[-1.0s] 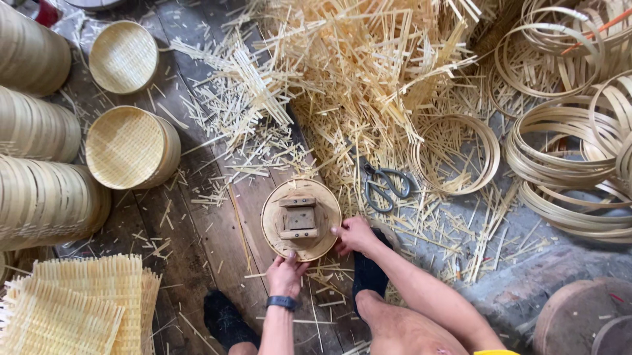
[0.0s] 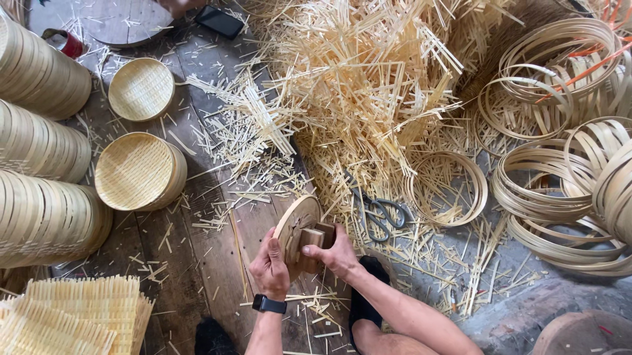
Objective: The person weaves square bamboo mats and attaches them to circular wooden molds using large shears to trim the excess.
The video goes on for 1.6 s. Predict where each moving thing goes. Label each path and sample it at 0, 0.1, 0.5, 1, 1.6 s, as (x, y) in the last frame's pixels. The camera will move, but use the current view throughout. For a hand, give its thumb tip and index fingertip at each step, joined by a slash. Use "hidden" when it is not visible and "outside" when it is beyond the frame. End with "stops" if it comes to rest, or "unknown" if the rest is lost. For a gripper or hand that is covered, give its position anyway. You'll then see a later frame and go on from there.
round woven bamboo tray: (293, 233) (292, 233) (230, 247) (248, 255) (265, 252)
round wooden mold with block handle: (307, 240) (307, 238) (306, 238) (330, 245) (308, 246)
left hand: (272, 241)/(273, 229) (271, 241)/(273, 229) (176, 257)/(200, 261) (190, 256)/(201, 254) (300, 235)/(278, 224)
right hand: (304, 250)/(325, 227) (308, 249)/(323, 226) (327, 239)/(314, 231) (353, 237)/(354, 229) (334, 264)/(338, 266)

